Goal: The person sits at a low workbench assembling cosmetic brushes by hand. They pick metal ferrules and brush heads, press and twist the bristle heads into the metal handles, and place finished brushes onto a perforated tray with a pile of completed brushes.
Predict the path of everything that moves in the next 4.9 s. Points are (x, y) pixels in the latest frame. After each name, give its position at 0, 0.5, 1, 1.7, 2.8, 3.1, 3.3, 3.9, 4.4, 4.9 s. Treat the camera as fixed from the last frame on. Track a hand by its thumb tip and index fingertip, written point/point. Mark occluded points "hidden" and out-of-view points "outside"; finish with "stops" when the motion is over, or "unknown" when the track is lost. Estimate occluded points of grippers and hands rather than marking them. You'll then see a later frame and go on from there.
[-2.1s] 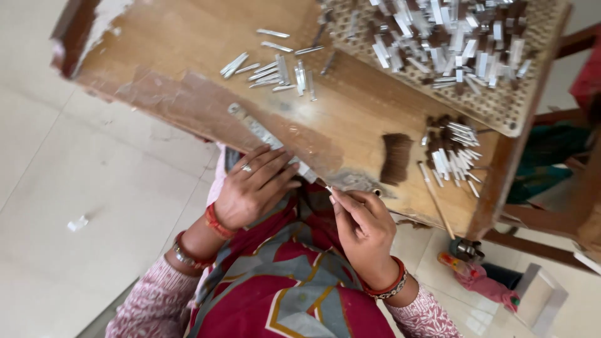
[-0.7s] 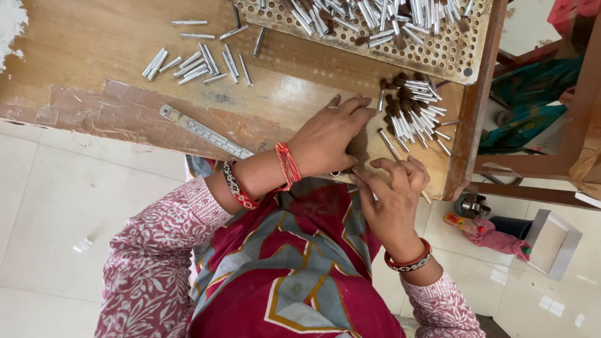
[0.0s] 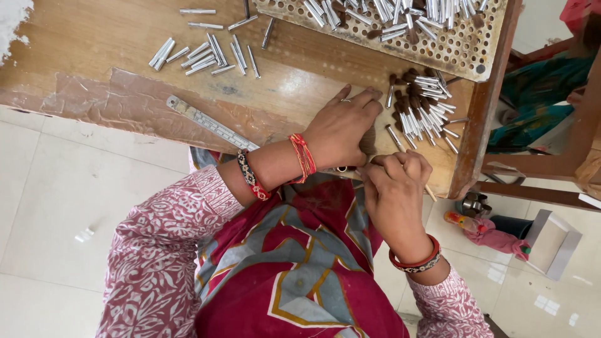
small brass shaping cup: (342, 169) (342, 169) (342, 169) (342, 169) (346, 176) (342, 180) (342, 182) (341, 176) (339, 175) (345, 178)
small tuft of brown bristles: hidden hidden (341, 189) (353, 205) (349, 175) hidden hidden hidden hidden hidden
left hand: (358, 153)/(377, 109) (364, 140)/(374, 102) (335, 199)/(333, 182) (352, 206)/(350, 212) (334, 184)/(343, 172) (337, 187)/(340, 164) (336, 190)/(340, 159) (307, 174)/(308, 145) (250, 116)/(244, 107) (342, 193)/(335, 171)
right hand: (366, 177)/(364, 170) (361, 181)/(361, 168) (353, 196)/(352, 186) (352, 215)/(357, 200) (350, 186)/(354, 173) (347, 195)/(357, 171) (347, 198)/(354, 173) (340, 183)/(344, 172) (337, 182)/(341, 171) (349, 189)/(347, 171)

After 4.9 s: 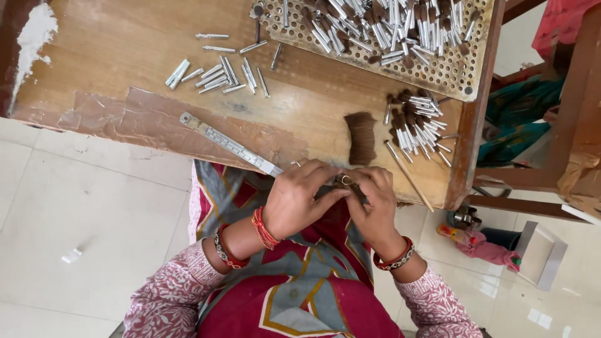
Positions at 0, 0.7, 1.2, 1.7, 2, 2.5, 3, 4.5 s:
small tuft of brown bristles: hidden (343, 177) (343, 175) (349, 186) (352, 194) (347, 200) (340, 208) hidden
left hand: (344, 194)/(337, 173) (338, 186)/(337, 173) (335, 184)/(336, 172) (341, 196)/(337, 175) (342, 200)/(352, 196) (342, 203)/(345, 206) (335, 207)/(335, 208) (334, 190)/(341, 177)
right hand: (349, 191)/(347, 173) (346, 189)/(347, 173) (343, 183)/(346, 167) (360, 183)/(360, 176) (363, 200)/(361, 192) (359, 207)/(358, 198) (344, 219)/(345, 195) (358, 205)/(359, 198)

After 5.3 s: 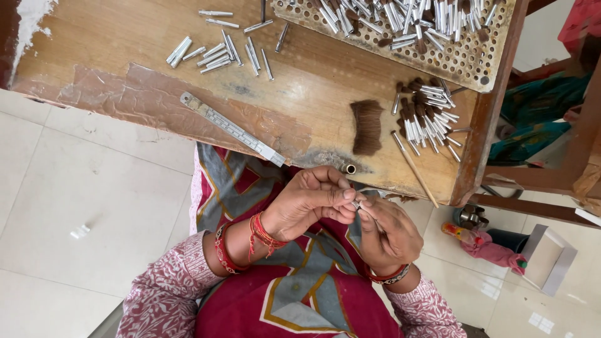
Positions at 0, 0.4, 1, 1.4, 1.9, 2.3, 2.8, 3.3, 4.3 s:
small tuft of brown bristles: hidden hidden hidden (366, 201) (361, 195) (357, 191) (353, 186) hidden hidden
silver metal ferrule: (356, 204) (353, 195) (355, 198) (354, 194) (358, 199) (359, 194) (354, 191) (332, 153) (335, 153)
thin wooden-handled brush: (415, 169) (415, 169) (415, 169) (415, 169) (415, 169) (415, 169) (415, 169) (409, 168) (397, 207)
left hand: (344, 191)/(346, 189) (342, 185)/(341, 181) (343, 190)/(343, 185) (342, 190)/(341, 180) (343, 192)/(343, 186) (341, 189)/(342, 184) (346, 192)/(348, 181) (328, 160)/(329, 153) (331, 159)/(332, 151)
right hand: (364, 207)/(368, 199) (360, 203)/(363, 190) (359, 207)/(362, 189) (365, 213)/(374, 189) (368, 210)/(369, 194) (352, 220)/(371, 192) (358, 198)/(367, 190) (404, 173)/(412, 164) (382, 195)/(385, 181)

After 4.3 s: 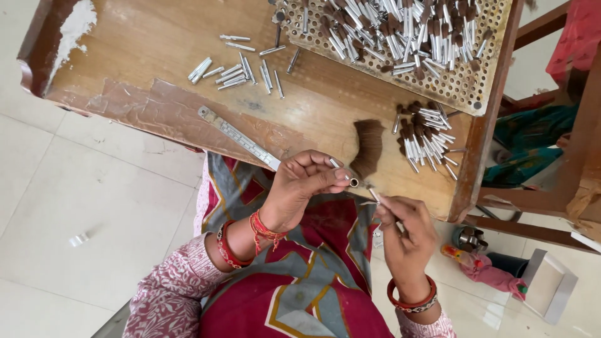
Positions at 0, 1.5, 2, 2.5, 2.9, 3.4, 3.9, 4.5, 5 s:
small brass shaping cup: (353, 182) (353, 182) (353, 182) (353, 182) (353, 182) (353, 182) (353, 182) (334, 192) (336, 182)
small tuft of brown bristles: hidden hidden (364, 195) (322, 189) (293, 184) (283, 180) (320, 178) hidden hidden
silver metal ferrule: (337, 167) (359, 196) (356, 198) (328, 206) (300, 190) (291, 185) (327, 186) hidden hidden
thin wooden-handled brush: (395, 221) (405, 193) stops
left hand: (333, 172)/(334, 164) (350, 209)/(348, 200) (350, 211)/(349, 197) (289, 211)/(297, 197) (254, 187)/(266, 166) (254, 189)/(267, 167) (269, 188)/(272, 168) (328, 209)/(333, 190) (328, 196)/(334, 179)
right hand: (382, 209)/(384, 196) (358, 204)/(361, 195) (359, 206)/(362, 198) (330, 214)/(333, 204) (304, 197)/(303, 186) (297, 194)/(295, 183) (330, 195)/(332, 184) unknown

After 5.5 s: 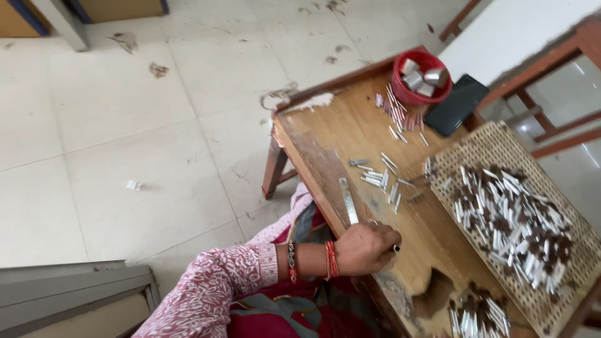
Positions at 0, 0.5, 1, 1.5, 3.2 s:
flat pile of brown bristles: (434, 293) (434, 293) (445, 300) (436, 302) (436, 287)
left hand: (389, 256)/(393, 244) (429, 290)/(441, 277) (439, 320)/(443, 285) (443, 283)/(442, 257) (326, 199)/(334, 176)

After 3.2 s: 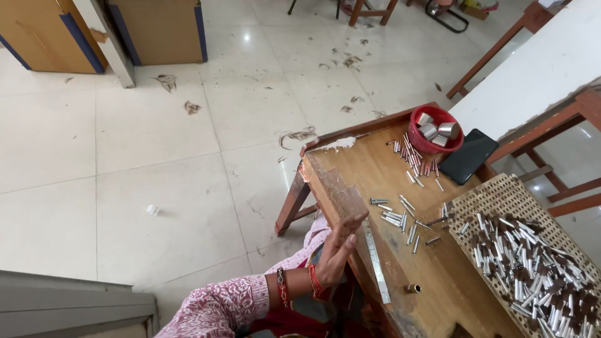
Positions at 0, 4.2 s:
left hand: (354, 237)/(361, 216) (387, 299)/(394, 310)

